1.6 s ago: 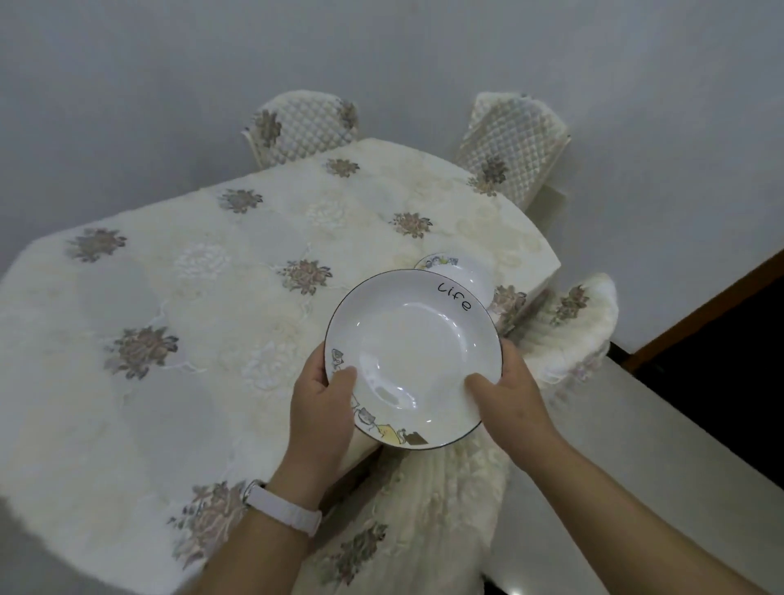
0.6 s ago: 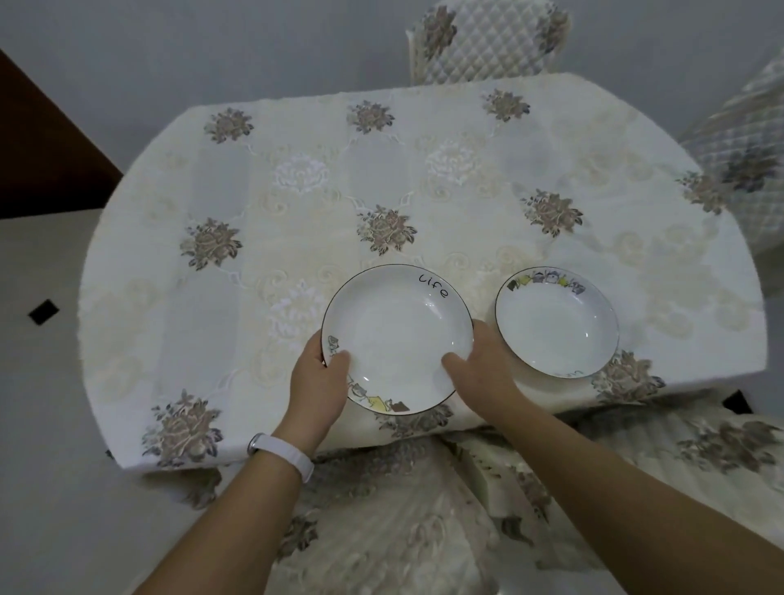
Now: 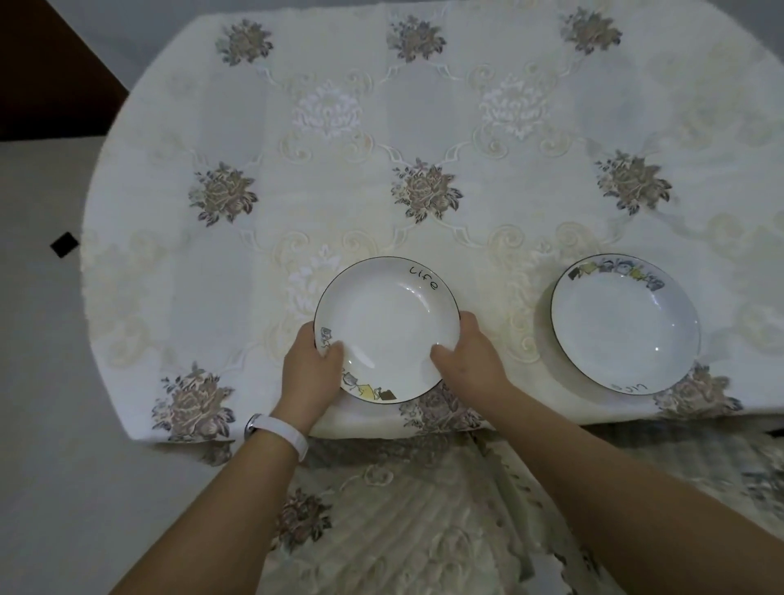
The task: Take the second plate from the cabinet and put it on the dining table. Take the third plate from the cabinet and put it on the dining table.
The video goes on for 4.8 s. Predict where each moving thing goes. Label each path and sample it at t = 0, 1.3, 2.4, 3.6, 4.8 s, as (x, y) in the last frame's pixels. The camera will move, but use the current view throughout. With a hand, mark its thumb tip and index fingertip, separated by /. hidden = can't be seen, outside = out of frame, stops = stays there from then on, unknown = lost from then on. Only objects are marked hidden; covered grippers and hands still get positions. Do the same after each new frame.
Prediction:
white cartoon plate with dark rim: (387, 329) (370, 303) (370, 303) hidden hidden
left hand: (335, 342)/(334, 331) (295, 473)/(278, 420) outside outside unknown
right hand: (438, 345)/(448, 324) (401, 436)/(401, 382) outside unknown

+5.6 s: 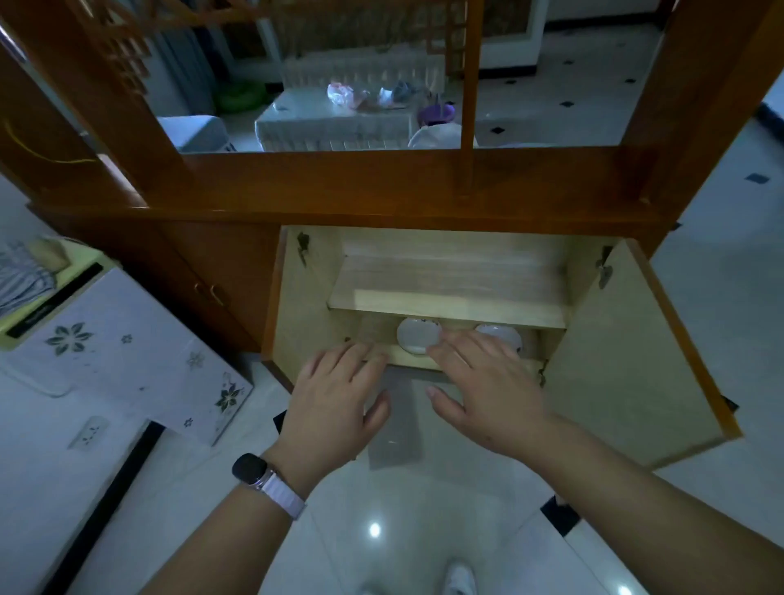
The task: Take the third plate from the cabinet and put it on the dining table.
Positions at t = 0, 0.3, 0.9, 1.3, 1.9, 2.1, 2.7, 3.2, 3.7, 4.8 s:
white cartoon plate with dark rim: (419, 335) (419, 335) (419, 335) (419, 335) (419, 335) (419, 335) (420, 336) (420, 337) (426, 358) (463, 355)
left hand: (381, 393)/(379, 360) (398, 359)/(399, 336) (400, 322)/(402, 310) (415, 340)/(412, 335) (403, 359)/(401, 358) (404, 354)/(404, 358) (404, 343)/(401, 342) (404, 344)/(402, 342) (407, 367)/(407, 356) (430, 364)/(437, 340)
right hand: (434, 387)/(439, 357) (434, 368)/(443, 344) (432, 324)/(444, 318) (439, 336)/(446, 333) (437, 357)/(442, 351) (443, 351)/(441, 351) (436, 336)/(440, 339) (437, 339)/(437, 336) (449, 363)/(446, 359) (503, 384)/(505, 367)

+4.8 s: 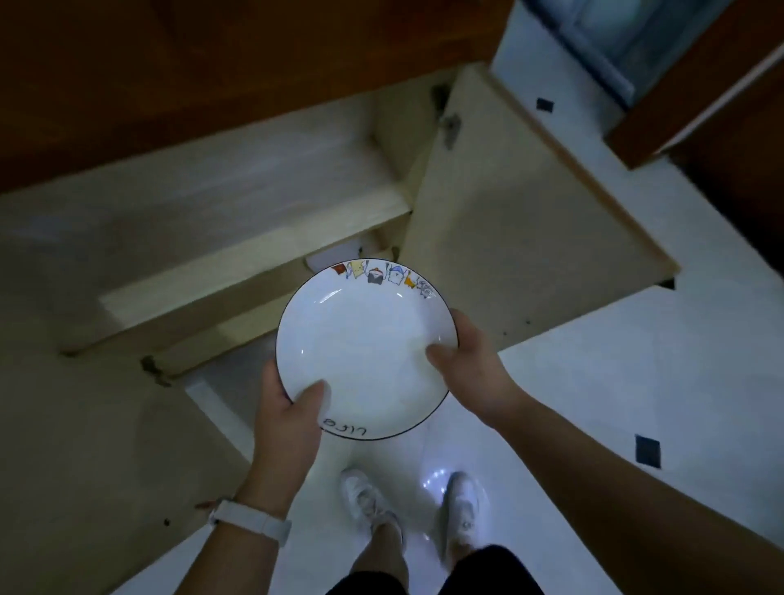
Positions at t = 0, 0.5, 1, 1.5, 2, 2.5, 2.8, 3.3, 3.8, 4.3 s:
white cartoon plate with dark rim: (366, 348) outside hidden hidden hidden outside outside outside outside outside
left hand: (322, 387)/(307, 343) (691, 477)/(719, 410) outside unknown
right hand: (434, 350)/(422, 325) outside unknown

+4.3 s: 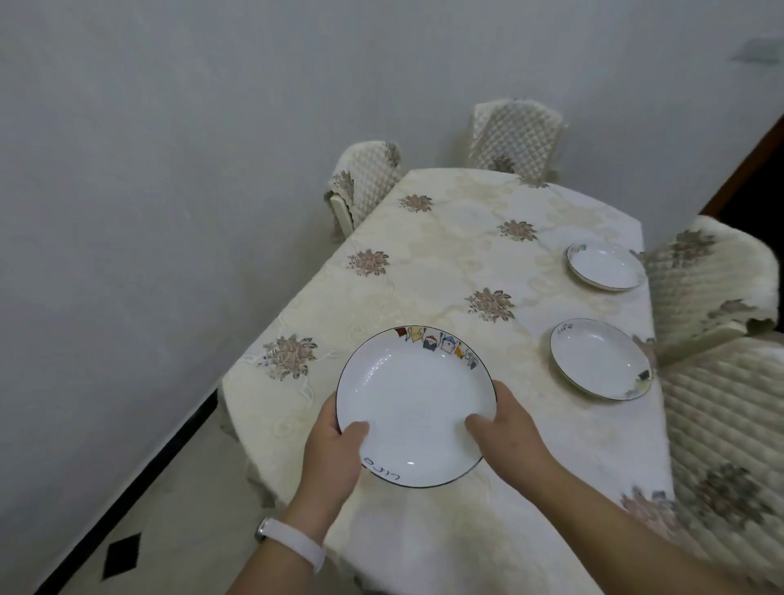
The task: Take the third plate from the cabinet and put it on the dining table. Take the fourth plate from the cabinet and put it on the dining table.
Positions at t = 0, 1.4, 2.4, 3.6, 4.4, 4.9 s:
white cartoon plate with dark rim: (416, 406) (533, 488) (548, 487) (548, 487) hidden hidden
left hand: (364, 428)/(366, 393) (488, 478)/(486, 468) (490, 486)/(487, 463) unknown
right hand: (475, 419)/(470, 389) (580, 517)/(588, 505) (622, 541)/(627, 524) unknown

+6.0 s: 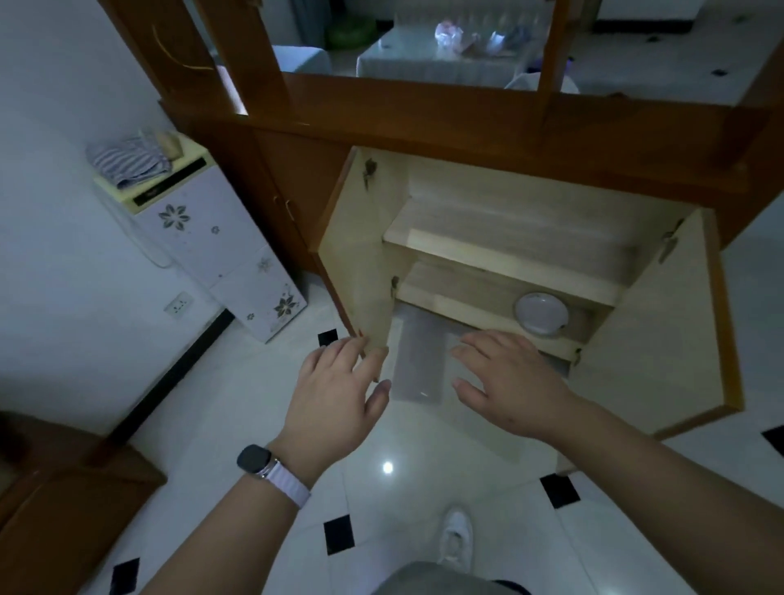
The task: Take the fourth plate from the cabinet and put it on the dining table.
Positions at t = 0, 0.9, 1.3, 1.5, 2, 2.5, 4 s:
left hand: (382, 383)/(377, 356) (477, 253)/(480, 241) (478, 260)/(484, 257) (485, 265)/(489, 263) (508, 294)/(509, 292) (507, 323)/(506, 319) (514, 308)/(517, 305)
right hand: (460, 384)/(463, 362) (555, 276)/(566, 274) (548, 268)/(564, 274) (550, 277)/(563, 283) (547, 301)/(555, 305) (542, 331)/(549, 329) (548, 330)/(552, 330)

